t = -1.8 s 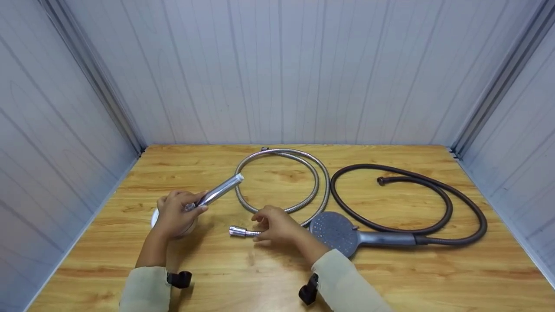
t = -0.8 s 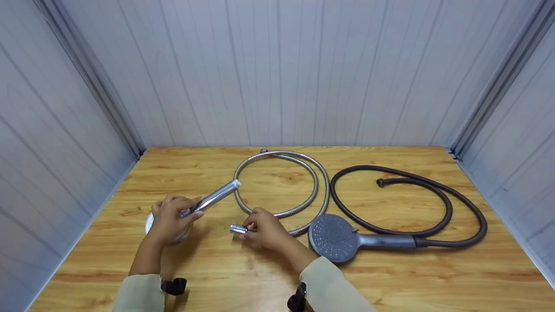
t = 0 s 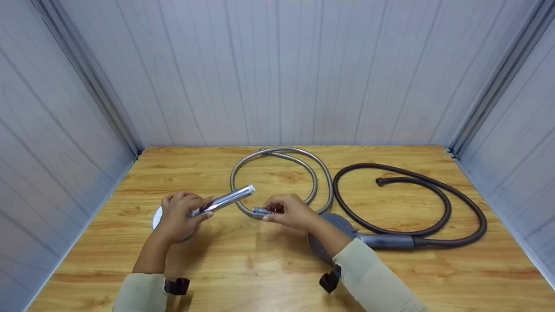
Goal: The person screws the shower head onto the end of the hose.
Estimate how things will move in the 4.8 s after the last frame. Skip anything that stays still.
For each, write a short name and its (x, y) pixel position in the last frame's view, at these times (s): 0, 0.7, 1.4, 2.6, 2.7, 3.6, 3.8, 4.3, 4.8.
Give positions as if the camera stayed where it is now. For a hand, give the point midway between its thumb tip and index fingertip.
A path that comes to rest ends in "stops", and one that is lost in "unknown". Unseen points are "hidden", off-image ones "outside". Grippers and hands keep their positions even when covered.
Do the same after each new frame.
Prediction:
chrome shower head with white face: (210, 207) (218, 213) (225, 216) (229, 214) stops
left hand: (211, 204) (220, 211) (227, 214) (232, 212) stops
right hand: (261, 214) (275, 202) (279, 205) (282, 207) stops

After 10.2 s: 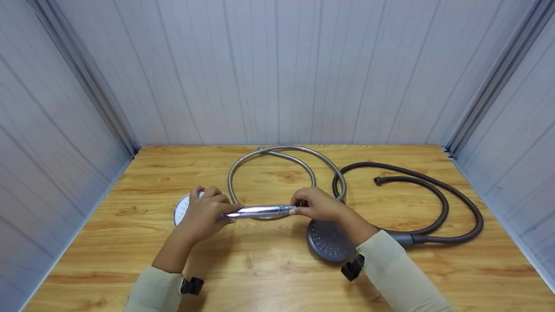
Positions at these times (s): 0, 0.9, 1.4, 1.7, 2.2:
chrome shower head with white face: (234, 213) (229, 215) (224, 218) (223, 221) (214, 225)
left hand: (237, 212) (233, 213) (228, 216) (227, 219) (215, 224)
right hand: (288, 209) (286, 207) (290, 206) (287, 209) (272, 214)

